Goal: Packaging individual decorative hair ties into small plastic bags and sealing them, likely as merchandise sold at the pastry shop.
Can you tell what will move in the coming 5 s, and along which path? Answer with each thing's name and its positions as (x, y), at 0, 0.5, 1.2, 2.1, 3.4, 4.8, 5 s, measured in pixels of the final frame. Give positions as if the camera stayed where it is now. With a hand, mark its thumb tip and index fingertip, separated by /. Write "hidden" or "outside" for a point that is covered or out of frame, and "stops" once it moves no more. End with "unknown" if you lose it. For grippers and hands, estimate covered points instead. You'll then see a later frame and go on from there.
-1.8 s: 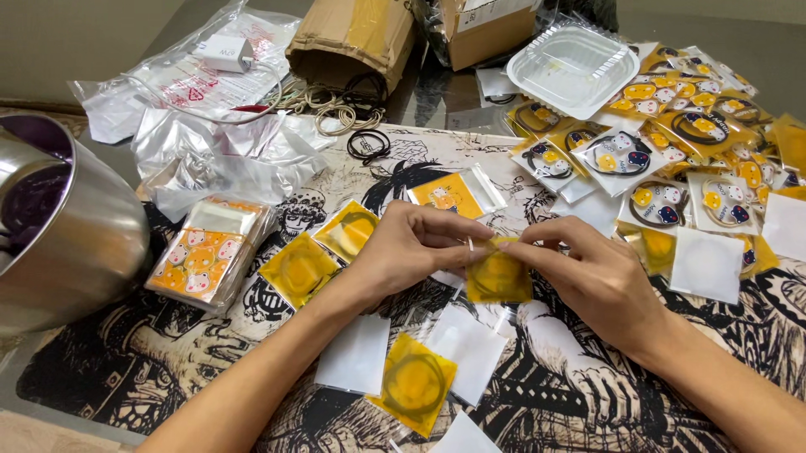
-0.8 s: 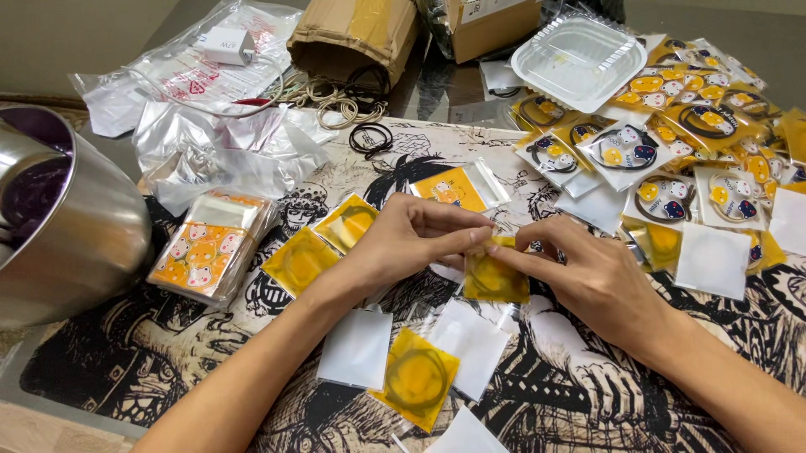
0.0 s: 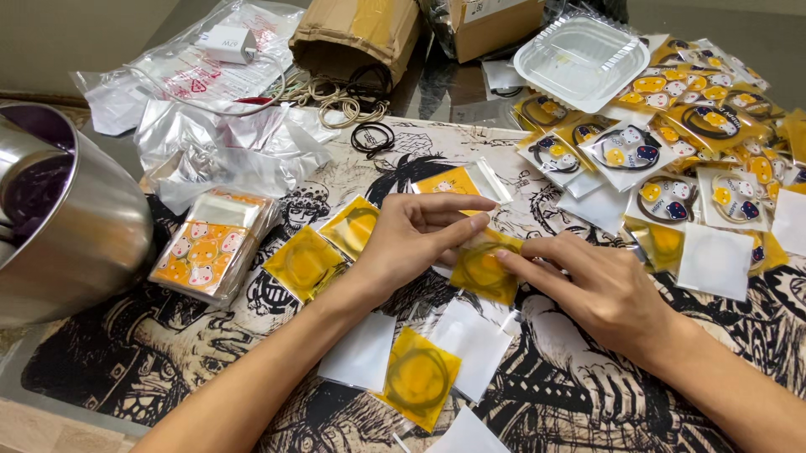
yellow hair tie bag: (486, 268) (485, 264) (477, 236) (509, 261) hidden hidden hidden
left hand: (483, 221)/(493, 207) (490, 237)/(492, 203) (474, 208)/(474, 175) (516, 235)/(516, 227) (470, 224)/(448, 212) (393, 328)/(397, 285) (393, 354)/(387, 308)
right hand: (538, 270)/(504, 252) (533, 267)/(504, 249) (523, 274)/(511, 250) (542, 235)/(529, 221) outside outside outside

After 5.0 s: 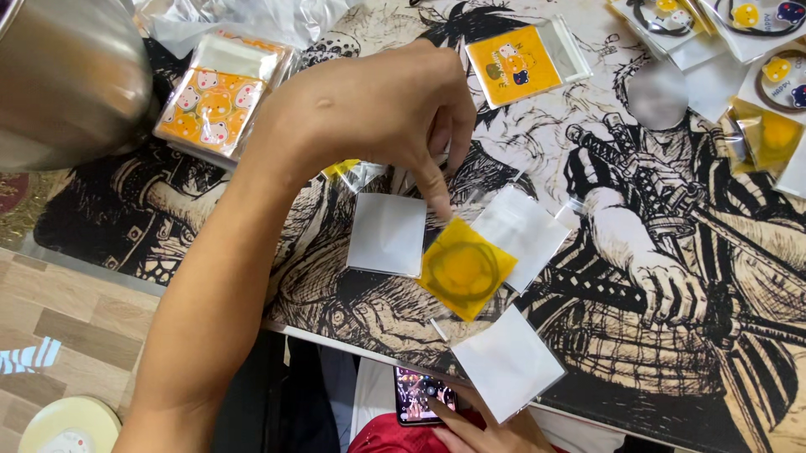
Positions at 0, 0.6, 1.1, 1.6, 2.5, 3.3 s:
white-backed hair tie bag: (388, 234) (383, 237) (377, 238) stops
left hand: (443, 228)/(439, 177) (415, 241)/(423, 201) (401, 226)/(418, 201) (403, 227)/(418, 198) (400, 215)/(418, 198) (393, 228)/(416, 212)
right hand: (439, 430)/(432, 400) (441, 422)/(426, 400) (458, 422)/(438, 404) (434, 427)/(427, 398) (447, 425)/(439, 396) (419, 430)/(410, 393)

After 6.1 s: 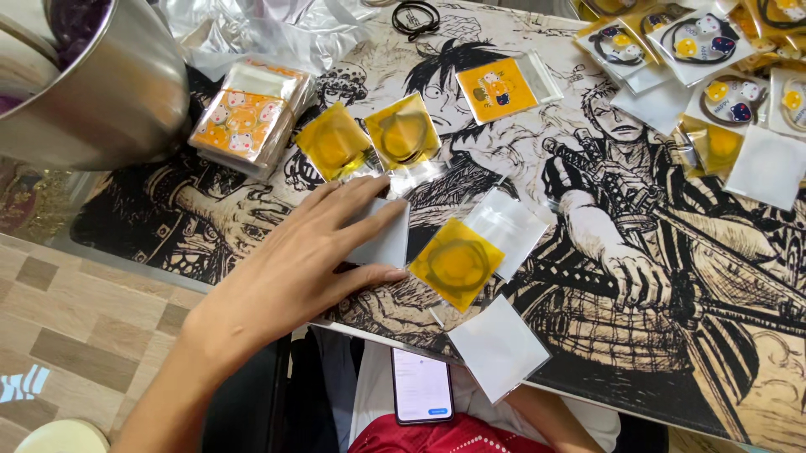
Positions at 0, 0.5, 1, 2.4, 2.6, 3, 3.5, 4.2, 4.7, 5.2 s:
white-backed hair tie bag: (383, 235) (388, 229) (385, 229) (490, 72) stops
left hand: (400, 282)/(405, 203) (411, 266)/(416, 193) (407, 249)/(413, 182) (494, 73)/(534, 47) (492, 75)/(532, 47) (501, 79)/(534, 47) (497, 81)/(533, 49) (496, 83)/(533, 50) (495, 84)/(528, 51) (500, 75)/(532, 49)

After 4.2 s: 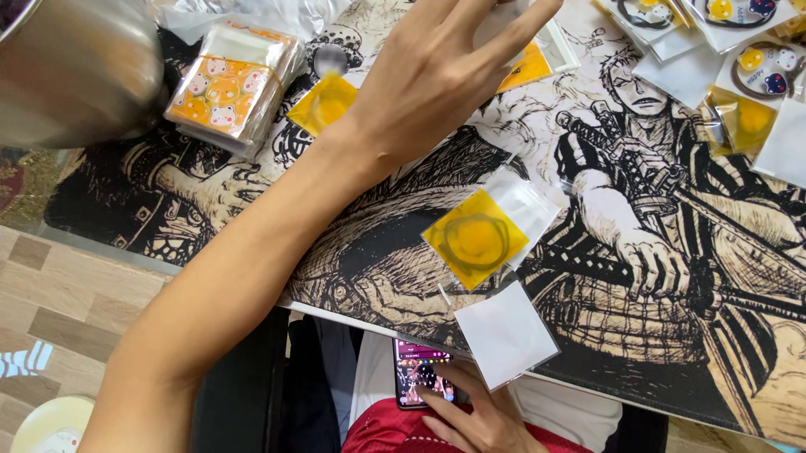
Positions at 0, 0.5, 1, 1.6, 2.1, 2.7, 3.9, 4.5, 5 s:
white-backed hair tie bag: (499, 28) (495, 29) (503, 29) (506, 28) (508, 31) (507, 32) (512, 39) stops
left hand: (510, 41)/outside (509, 42)/outside (515, 31)/outside (516, 34)/outside (517, 37)/(562, 1) (514, 40)/(563, 3) (521, 53)/(568, 7) stops
right hand: (428, 416)/(420, 391) (415, 418)/(410, 389) (414, 414)/(412, 392) (455, 396)/(449, 372) (473, 397)/(454, 380) (443, 434)/(434, 406) (440, 387)/(428, 357) (450, 401)/(440, 391) (422, 409)/(405, 386)

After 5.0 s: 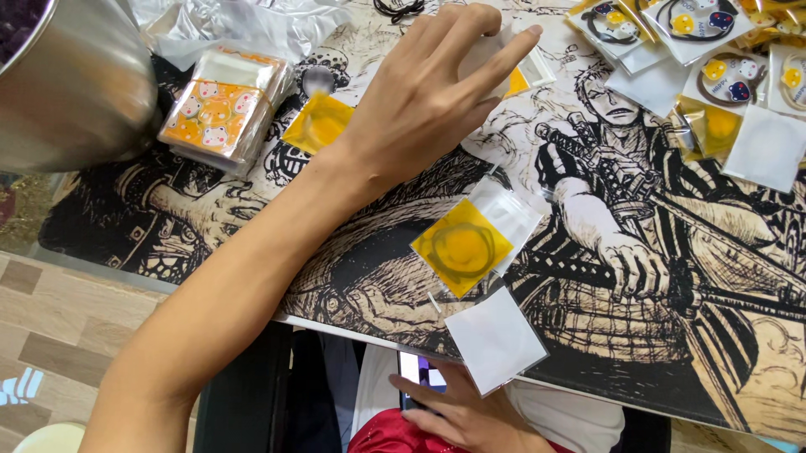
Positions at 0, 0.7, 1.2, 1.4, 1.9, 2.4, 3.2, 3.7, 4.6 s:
white-backed hair tie bag: (485, 60) (487, 58) (492, 59) (489, 59) (494, 65) (495, 64) (493, 65) (494, 63) (517, 82)
smartphone: (428, 380) (429, 381) (413, 377) (424, 408) (420, 409) (415, 412) (416, 413) (425, 410) (426, 390)
left hand: (494, 72)/(530, 32) (501, 69)/(536, 29) (504, 76)/(539, 32) (499, 72)/(536, 31) (499, 80)/(538, 41) (491, 88)/(537, 44) (490, 89)/(537, 45) (493, 93)/(537, 46) (513, 102)/(583, 19)
right hand: (416, 420)/(399, 398) (408, 392)/(439, 361) (432, 420)/(435, 346) outside/(419, 363) (428, 445)/(411, 385) outside/(371, 396) outside/(379, 392) (451, 422)/(437, 366) (514, 257)/(489, 267)

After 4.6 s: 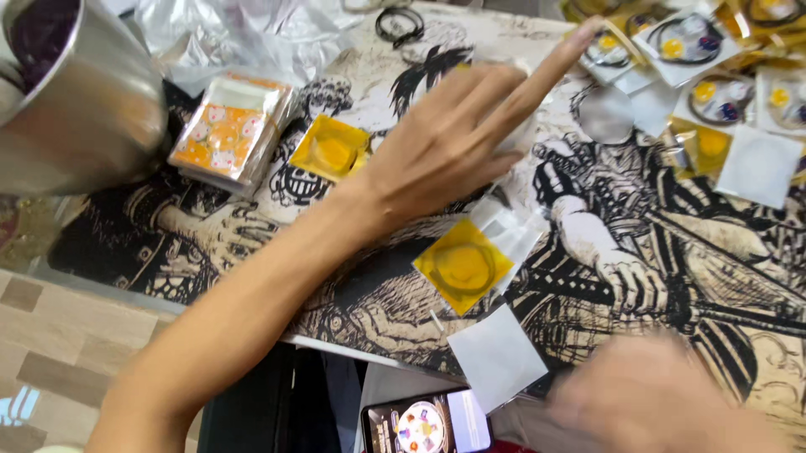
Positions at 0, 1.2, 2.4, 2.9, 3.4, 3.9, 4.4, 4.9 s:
white-backed hair tie bag: (510, 113) (552, 132) (553, 153) (542, 150) (547, 144) (544, 152) (548, 158) (541, 160)
left hand: (508, 130)/(569, 59) (572, 115)/(577, 106) (556, 114)/(559, 110) (550, 117)/(553, 98) (552, 98)/(551, 88) (546, 99)/(562, 91) (547, 107)/(571, 109) (558, 103)/(571, 95)
right hand: (511, 281)/(487, 290) (589, 109)/(581, 115) (586, 111)/(581, 109) (456, 437)/(496, 446) (563, 360)/(539, 343) (539, 101)/(527, 68) (549, 112)/(544, 80) (554, 105)/(555, 73)

